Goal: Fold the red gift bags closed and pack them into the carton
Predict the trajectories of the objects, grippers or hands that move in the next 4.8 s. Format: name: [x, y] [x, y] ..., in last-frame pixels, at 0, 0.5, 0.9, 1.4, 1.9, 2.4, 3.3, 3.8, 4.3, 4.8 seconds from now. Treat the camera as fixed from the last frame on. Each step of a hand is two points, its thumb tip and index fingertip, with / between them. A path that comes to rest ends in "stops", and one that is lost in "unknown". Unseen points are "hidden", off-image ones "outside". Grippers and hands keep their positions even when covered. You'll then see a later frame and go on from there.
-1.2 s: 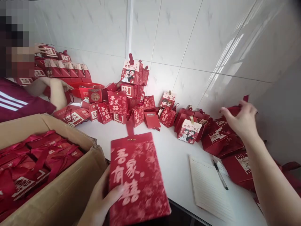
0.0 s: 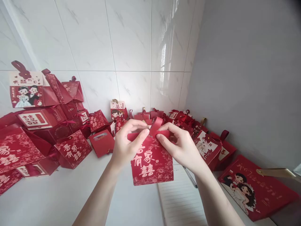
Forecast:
red floral gift bag with red loop handle: [151, 158] [143, 181] [150, 184] [151, 187] [152, 186] [152, 185] [152, 187] [154, 185] [158, 185] [156, 188]
left hand: [147, 130]/[146, 127] [141, 142]/[152, 137] [147, 149]/[159, 133] [146, 152]/[159, 136] [146, 151]/[159, 137] [146, 151]/[160, 143] [143, 154]/[159, 145] [146, 152]/[160, 139] [148, 151]/[159, 137] [146, 155]/[161, 139]
right hand: [160, 134]/[157, 135] [151, 148]/[148, 145] [157, 146]/[154, 148] [159, 146]/[154, 147] [161, 148]/[155, 150] [160, 149]/[155, 140] [161, 151]/[160, 154] [162, 150]/[161, 151] [163, 149]/[161, 148] [162, 151]/[162, 151]

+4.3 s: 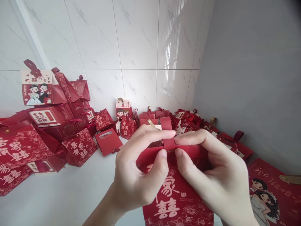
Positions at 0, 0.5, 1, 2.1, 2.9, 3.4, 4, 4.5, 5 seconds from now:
red floral gift bag with red loop handle: [176, 190] [176, 194] [176, 195] [174, 195] [175, 195] [174, 196] [222, 125] [187, 128] [178, 136]
left hand: [161, 151]/[176, 135] [161, 155]/[180, 137] [162, 155]/[179, 139] [160, 155]/[177, 139] [162, 154]/[178, 138] [162, 156]/[177, 140] [180, 161]/[159, 114] [187, 166]/[163, 120] [165, 135]/[159, 124]
right hand: [178, 149]/[177, 148] [178, 152]/[179, 151] [181, 153]/[181, 153] [182, 152]/[179, 150] [180, 149]/[184, 143] [179, 151]/[182, 155] [257, 112]/[269, 114] [216, 110]/[214, 123] unknown

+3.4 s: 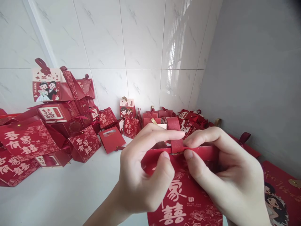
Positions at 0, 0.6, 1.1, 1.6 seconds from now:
red floral gift bag with red loop handle: [182, 191] [230, 124] [193, 127] [186, 134]
left hand: [169, 152]/[185, 137] [186, 159]/[165, 112] [194, 163]/[170, 117] [172, 132]/[166, 121]
right hand: [187, 147]/[190, 151] [267, 111]/[281, 114] [223, 109]/[221, 122] unknown

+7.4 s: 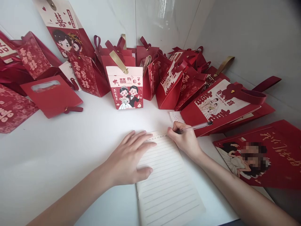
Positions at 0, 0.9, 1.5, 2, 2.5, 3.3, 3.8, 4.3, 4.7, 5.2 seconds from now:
cartoon couple gift bag with gold loop handle: [126, 88] [126, 88] [126, 88] [126, 88] [119, 104] [116, 171] [119, 171] [120, 172] [121, 171] [124, 169]
black and clear pen: [192, 128] [188, 139] [169, 187] [169, 187] [169, 187] [169, 187] [169, 187] [169, 187] [169, 187] hidden
left hand: [147, 166]/[155, 147] [148, 167]/[156, 147] [145, 158]/[142, 147] [133, 147]/[134, 142] [99, 126]/[91, 110] [92, 153]/[93, 162] [97, 158]/[104, 144] [104, 152]/[104, 136] [103, 151]/[105, 131] [105, 157]/[113, 141]
right hand: [170, 129]/[178, 135] [171, 125]/[172, 124] [191, 124]/[191, 119] [135, 89]/[127, 84] [105, 88]/[100, 90] [120, 161]/[108, 162] [120, 159]/[119, 156] [120, 157]/[113, 156] [121, 156]/[114, 158] [128, 152]/[128, 152]

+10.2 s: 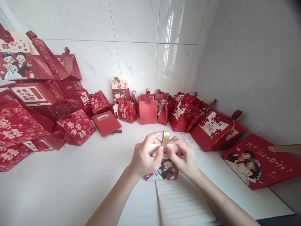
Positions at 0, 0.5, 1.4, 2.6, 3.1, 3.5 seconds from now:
cartoon couple gift bag with gold loop handle: [161, 164] [161, 165] [163, 166] [163, 165] [174, 139] [183, 147]
left hand: [161, 147]/[162, 134] [161, 148]/[163, 137] [161, 149]/[163, 140] [163, 148]/[162, 150] [161, 143]/[149, 123] [171, 156]/[162, 133]
right hand: [168, 147]/[165, 149] [168, 147]/[167, 150] [168, 147]/[167, 151] [169, 146]/[168, 151] [195, 128]/[193, 131] [195, 129]/[191, 126]

